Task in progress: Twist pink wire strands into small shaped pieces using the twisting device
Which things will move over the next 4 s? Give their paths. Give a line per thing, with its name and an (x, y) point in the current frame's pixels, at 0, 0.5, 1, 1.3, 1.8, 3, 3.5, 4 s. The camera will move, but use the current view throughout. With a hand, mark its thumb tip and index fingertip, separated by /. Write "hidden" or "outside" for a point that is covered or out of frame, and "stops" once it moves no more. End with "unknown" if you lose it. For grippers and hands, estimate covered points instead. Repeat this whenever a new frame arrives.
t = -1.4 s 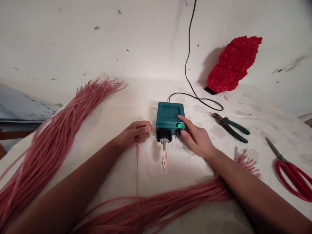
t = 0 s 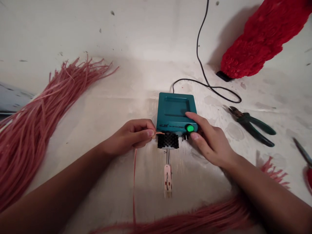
single pink wire strand: (134, 177) (135, 174) (132, 178) (126, 182) (128, 187) (132, 180) (132, 181) (133, 178)
left hand: (155, 132)/(152, 139) (155, 132)/(153, 139) (151, 130)/(147, 138) (150, 138)/(144, 144) (157, 140)/(151, 147) (158, 137)/(154, 144) stops
right hand: (193, 134)/(188, 114) (190, 133)/(187, 114) (189, 127)/(186, 117) stops

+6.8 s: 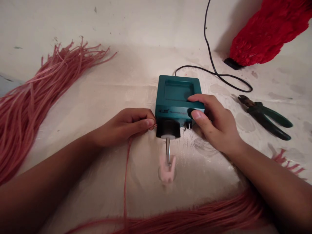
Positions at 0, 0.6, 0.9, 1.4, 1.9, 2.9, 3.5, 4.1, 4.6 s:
single pink wire strand: (126, 169) (125, 169) (125, 170) (123, 198) (121, 233) (123, 193) hidden hidden hidden
left hand: (155, 122)/(150, 132) (155, 124)/(151, 134) (154, 124)/(151, 133) (148, 118)/(143, 125) unknown
right hand: (193, 113)/(190, 101) (193, 113)/(189, 101) (193, 113)/(189, 101) (197, 112)/(188, 100) (267, 91)/(229, 100) (227, 123)/(215, 125) unknown

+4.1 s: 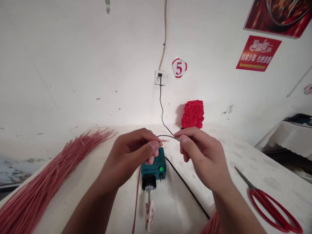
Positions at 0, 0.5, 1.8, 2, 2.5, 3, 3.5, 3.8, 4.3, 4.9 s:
single pink wire strand: (137, 190) (148, 189) (153, 192) (154, 192) (164, 193) (168, 193) (163, 196) (162, 198) (159, 196) (157, 202)
left hand: (158, 143)/(159, 151) (167, 147)/(170, 153) (167, 149)/(167, 156) (168, 150)/(168, 157) (170, 152)/(168, 156) (169, 154)/(170, 140) (164, 161)/(178, 153) (163, 163)/(177, 149) (166, 159)/(169, 152) (164, 159)/(159, 156)
right hand: (183, 137)/(176, 140) (182, 142)/(174, 140) (174, 149)/(168, 148) (174, 149)/(169, 149) (174, 150)/(170, 149) (172, 151)/(166, 151) (169, 153)/(166, 157) (167, 157)/(168, 168) (170, 149)/(169, 157) (161, 162)/(160, 167)

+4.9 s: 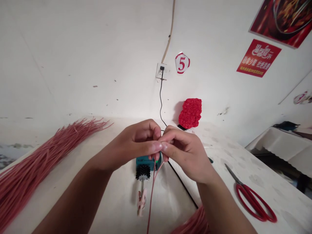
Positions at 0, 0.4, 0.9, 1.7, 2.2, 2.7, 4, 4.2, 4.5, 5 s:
single pink wire strand: (153, 183) (150, 189) (140, 196) (147, 222) outside (113, 231) (110, 226) (107, 226) (106, 225) (111, 229)
left hand: (163, 145)/(157, 142) (157, 154)/(157, 162) (160, 155)/(154, 167) (168, 143)/(164, 155) (140, 168)/(135, 178) (130, 155)/(129, 160) (131, 167)/(132, 168) (132, 167)/(133, 170) (131, 167)/(133, 169) (133, 173)/(134, 175)
right hand: (160, 147)/(158, 152) (158, 154)/(157, 159) (161, 152)/(159, 155) (169, 132)/(167, 138) (164, 134)/(162, 137) (160, 159)/(156, 153) stops

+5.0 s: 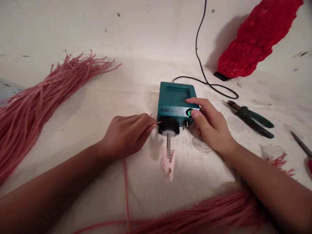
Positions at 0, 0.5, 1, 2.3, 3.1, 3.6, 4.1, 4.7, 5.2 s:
single pink wire strand: (126, 186) (126, 188) (126, 187) (129, 191) (125, 187) (126, 187) (126, 189) (127, 192) (126, 193)
right hand: (193, 111)/(187, 102) (193, 111)/(187, 102) (193, 111)/(187, 103) (192, 112)/(187, 102) (192, 118)/(193, 116) (183, 127)/(186, 115) (186, 127)/(185, 115) (186, 126)/(187, 117) (196, 120)/(189, 120)

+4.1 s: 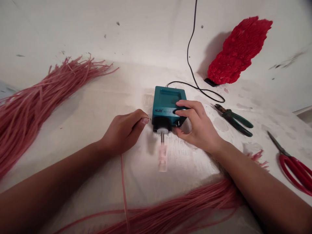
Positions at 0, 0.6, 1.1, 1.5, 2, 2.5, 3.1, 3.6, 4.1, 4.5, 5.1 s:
single pink wire strand: (123, 181) (124, 184) (123, 184) (123, 185) (123, 183) (124, 184) (124, 184) (124, 188) outside outside outside
left hand: (145, 119)/(145, 123) (145, 122)/(146, 125) (146, 122)/(146, 126) (148, 124)/(148, 127) (148, 124)/(148, 127) (148, 125)/(149, 129) (147, 125)/(148, 128) (142, 121)/(144, 124) (139, 158)/(139, 157) (136, 164)/(136, 163) (137, 159)/(138, 158)
right hand: (177, 126)/(176, 116) (178, 126)/(178, 117) (185, 120)/(179, 120) (185, 119)/(180, 118) (184, 118)/(180, 118) (184, 117)/(182, 111) (183, 116)/(184, 106) (188, 117)/(186, 107) (173, 151)/(158, 147) (170, 146)/(163, 145) (171, 147)/(161, 149)

